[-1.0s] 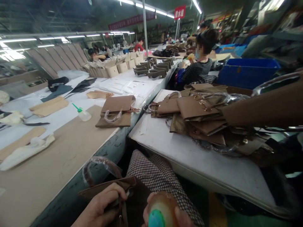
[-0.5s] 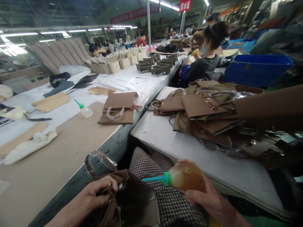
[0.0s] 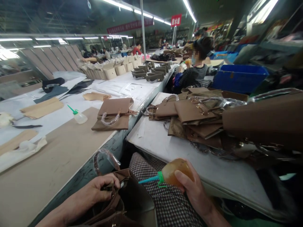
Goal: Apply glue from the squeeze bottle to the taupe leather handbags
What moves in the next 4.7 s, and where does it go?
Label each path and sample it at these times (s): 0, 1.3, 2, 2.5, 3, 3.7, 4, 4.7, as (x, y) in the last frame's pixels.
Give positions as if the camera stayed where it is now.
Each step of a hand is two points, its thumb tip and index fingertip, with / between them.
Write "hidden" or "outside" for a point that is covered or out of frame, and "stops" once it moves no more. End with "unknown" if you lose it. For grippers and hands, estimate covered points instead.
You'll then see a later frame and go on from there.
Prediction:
amber glue squeeze bottle with green nozzle: (175, 173) (227, 216) (175, 174) (172, 173) (171, 174) (171, 175) (171, 176) (172, 181)
taupe leather handbag with wrapped handles: (122, 203) (151, 191) (124, 205) (125, 206) (126, 204) (125, 205) (124, 204) (124, 209)
left hand: (113, 198)/(116, 193) (144, 199)/(142, 188) (120, 192)/(127, 186) (123, 189)/(128, 183) stops
right hand: (176, 168)/(175, 164) outside/(218, 196) (174, 175)/(179, 162) (169, 176)/(176, 161) (167, 178)/(174, 161) (166, 180)/(173, 161) (166, 181)/(172, 161) (167, 186)/(170, 167)

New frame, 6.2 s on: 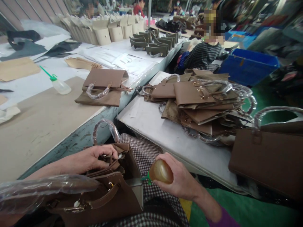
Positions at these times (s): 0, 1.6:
taupe leather handbag with wrapped handles: (107, 186) (111, 194)
left hand: (108, 167)/(114, 163) (106, 183)/(110, 189)

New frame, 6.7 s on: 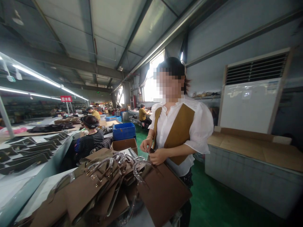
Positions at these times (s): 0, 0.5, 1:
right hand: (141, 152)/(146, 154) (140, 198)/(135, 201) outside

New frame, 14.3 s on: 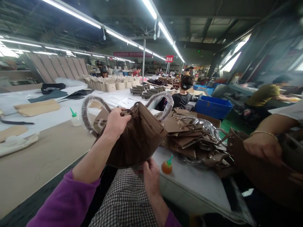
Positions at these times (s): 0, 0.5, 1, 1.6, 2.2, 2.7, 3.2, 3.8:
taupe leather handbag with wrapped handles: (133, 139) (130, 143) (127, 142) (132, 141) (121, 142) (55, 156) outside outside
left hand: (131, 117)/(128, 111) (130, 120)/(130, 115) (131, 118)/(131, 114) (131, 117)/(130, 114) (118, 122)/(119, 124) (29, 146)/(39, 135) outside outside/(6, 148)

